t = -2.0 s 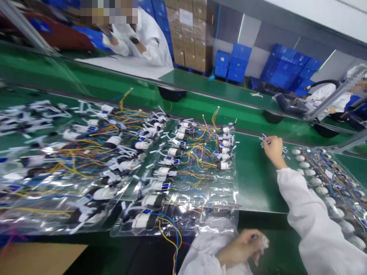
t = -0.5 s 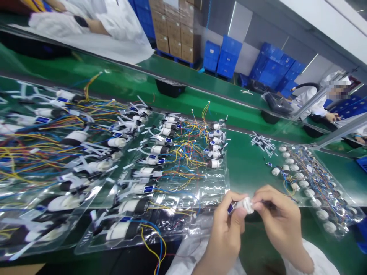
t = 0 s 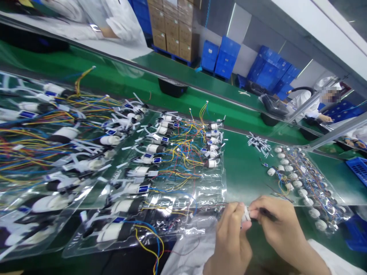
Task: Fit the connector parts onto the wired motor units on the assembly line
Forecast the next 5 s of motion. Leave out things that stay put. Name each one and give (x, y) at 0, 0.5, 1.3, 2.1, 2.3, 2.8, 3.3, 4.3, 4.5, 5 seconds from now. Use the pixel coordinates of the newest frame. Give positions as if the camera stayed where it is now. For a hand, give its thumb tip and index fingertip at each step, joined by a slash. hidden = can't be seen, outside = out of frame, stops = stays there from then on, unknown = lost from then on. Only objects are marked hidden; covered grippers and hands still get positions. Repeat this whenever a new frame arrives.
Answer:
white motor unit with coloured wires: (245, 215) (251, 208) (261, 217) (258, 224) (258, 223) (256, 224) (256, 226) hidden hidden (257, 228)
black connector with white strips: (265, 213) (272, 203) (279, 206) (259, 212) (260, 210) (259, 210) (260, 214) (258, 216) (260, 215) (255, 213)
left hand: (239, 220)/(245, 205) (249, 208)/(250, 207) (248, 210)/(247, 209) (248, 211)/(250, 206) (246, 209)/(251, 202) (246, 210)/(254, 209) (246, 211)/(260, 214) (247, 213)/(249, 212) (251, 213)/(249, 205) (253, 211)/(247, 210)
right hand: (257, 207)/(250, 218) (262, 203)/(266, 194) (282, 202)/(278, 202) (254, 214)/(251, 212) (256, 211)/(252, 210) (255, 208)/(251, 212) (258, 212)/(254, 216) (252, 216)/(251, 217) (256, 215)/(253, 218) (259, 212)/(250, 215)

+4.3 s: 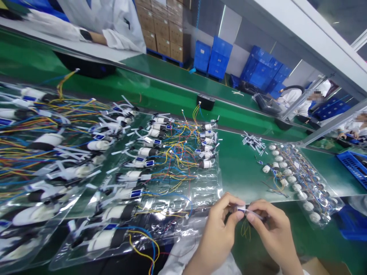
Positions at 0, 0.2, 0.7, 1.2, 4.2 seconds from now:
white motor unit with coloured wires: hidden hidden (253, 224) hidden (209, 175)
black connector with white strips: (254, 212) (256, 211) (250, 210) (253, 214) (214, 166)
left hand: (243, 211)/(245, 209) (246, 210)/(244, 203) (248, 208)/(243, 207) (241, 211)/(248, 217) (272, 233)/(266, 252)
right hand: (248, 213)/(247, 214) (252, 211)/(249, 214) (254, 208)/(246, 212) (256, 211)/(247, 217) (296, 162)/(295, 164)

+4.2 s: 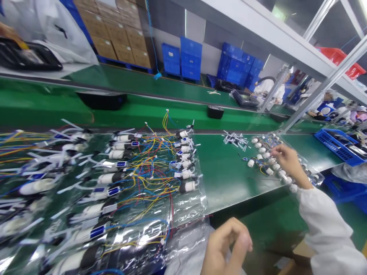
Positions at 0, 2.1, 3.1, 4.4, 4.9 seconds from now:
white motor unit with coloured wires: hidden hidden (238, 224) (209, 227) (219, 233)
black connector with white strips: hidden hidden (227, 182) (226, 213) (240, 214)
right hand: (275, 152)/(274, 153) (258, 258)/(241, 242) (237, 178)/(235, 181) (213, 223)/(215, 221) (224, 214)/(226, 224)

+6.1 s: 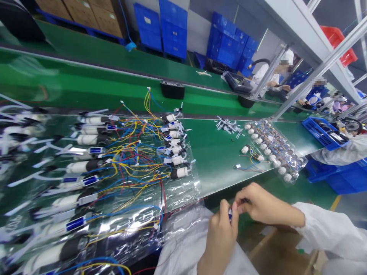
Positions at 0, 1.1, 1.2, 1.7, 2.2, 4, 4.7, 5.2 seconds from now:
white motor unit with coloured wires: (234, 213) (255, 193) (252, 194) hidden hidden (221, 196) (178, 187) (177, 187)
black connector with white strips: hidden (258, 178) (254, 184) (237, 200) (238, 204) (237, 169) (191, 179) (189, 178)
left hand: (231, 205)/(232, 215) (227, 204)/(231, 193) (227, 204)/(231, 194) (219, 206)/(227, 195) (218, 211)/(232, 200) (190, 244)/(190, 251) (97, 220)/(99, 205) (100, 244)/(19, 240)
right hand: (238, 208)/(235, 214) (253, 183)/(252, 182) (246, 188)/(245, 188) (226, 204)/(223, 203) (228, 205)/(225, 209) (230, 176)/(232, 179) (188, 182)/(184, 181) (232, 125)/(234, 123)

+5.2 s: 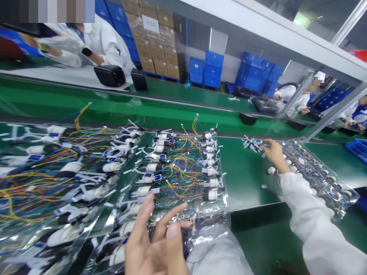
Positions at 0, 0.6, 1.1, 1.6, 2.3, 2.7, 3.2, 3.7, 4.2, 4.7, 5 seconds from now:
black connector with white strips: (262, 145) (272, 140) (271, 147) (261, 153) (264, 149) (244, 160) (247, 169) (257, 182) (293, 163) (307, 185) (308, 165)
black connector with white strips: hidden (270, 154) (267, 156) (249, 155) (244, 160) (239, 158) (239, 168) (244, 191) (229, 162) stops
left hand: (179, 217)/(152, 200) (252, 224)/(261, 224) (257, 221)/(263, 223) (258, 221)/(264, 223) (255, 223)/(263, 227) (256, 223)/(263, 228) (255, 220)/(260, 222) (250, 219)/(237, 195) (254, 220)/(257, 215) (259, 220)/(263, 222) (261, 221)/(264, 224)
right hand: (260, 144)/(261, 142) (274, 138)/(275, 141) (275, 150)/(274, 148) (259, 154)/(256, 151) (266, 145)/(263, 145) (243, 164)/(241, 161) (243, 171)/(243, 171) (249, 183)/(253, 186) (285, 161)/(289, 159) (296, 181)/(296, 182) (298, 162)/(297, 162)

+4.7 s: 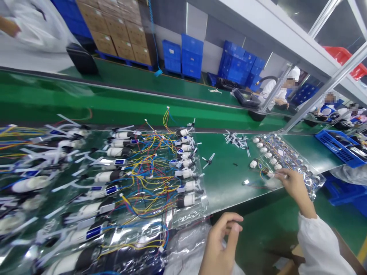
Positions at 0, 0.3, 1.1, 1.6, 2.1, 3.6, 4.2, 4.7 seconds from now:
white motor unit with coloured wires: (270, 174) (270, 174) (270, 174) (270, 174) (270, 173) (259, 182) (273, 179) (262, 204)
white motor unit with coloured wires: (253, 164) (251, 163) (243, 165) stops
black connector with white strips: (284, 176) (286, 158) (277, 149) (276, 170) (284, 148) (319, 159) (341, 166) (308, 182)
left hand: (238, 222)/(243, 222) (240, 223)/(244, 224) (238, 223)/(243, 225) (238, 223)/(243, 225) (238, 224)/(243, 226) (256, 163)/(265, 163) (265, 174)/(269, 170) (258, 190)/(264, 193)
right hand: (275, 173)/(275, 174) (277, 155)/(277, 155) (265, 149)/(267, 145) (266, 166)/(266, 166) (275, 147)/(272, 149) (295, 151)/(292, 156) (313, 156)/(309, 162) unknown

